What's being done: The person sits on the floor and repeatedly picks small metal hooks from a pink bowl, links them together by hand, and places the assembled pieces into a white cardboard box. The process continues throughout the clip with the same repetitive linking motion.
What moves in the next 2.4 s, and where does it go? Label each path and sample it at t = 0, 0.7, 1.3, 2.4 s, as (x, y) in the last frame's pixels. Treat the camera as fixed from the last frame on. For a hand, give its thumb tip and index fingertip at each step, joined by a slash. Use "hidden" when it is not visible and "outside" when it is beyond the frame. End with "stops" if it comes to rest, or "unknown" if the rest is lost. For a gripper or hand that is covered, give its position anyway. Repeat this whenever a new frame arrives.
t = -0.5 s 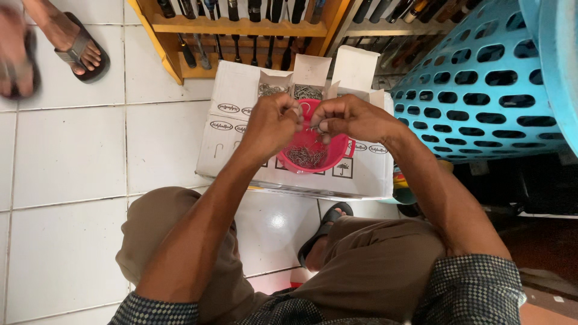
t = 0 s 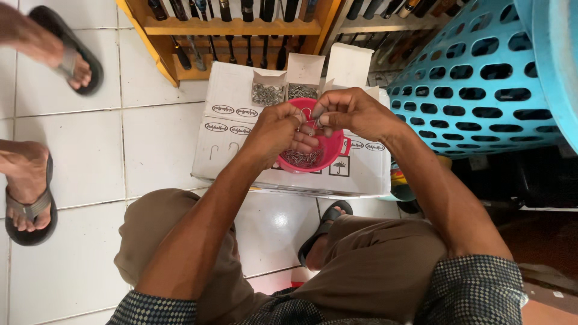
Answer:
small metal hook: (307, 111) (304, 116) (300, 118) (290, 85)
small metal hook: (314, 125) (316, 136) (302, 123) (305, 83)
left hand: (300, 118)/(306, 120) (296, 121)/(303, 120) (297, 123)/(302, 120) (280, 95)/(289, 93)
right hand: (321, 122)/(313, 117) (327, 131)/(318, 130) (308, 121)/(300, 118) (310, 86)/(307, 80)

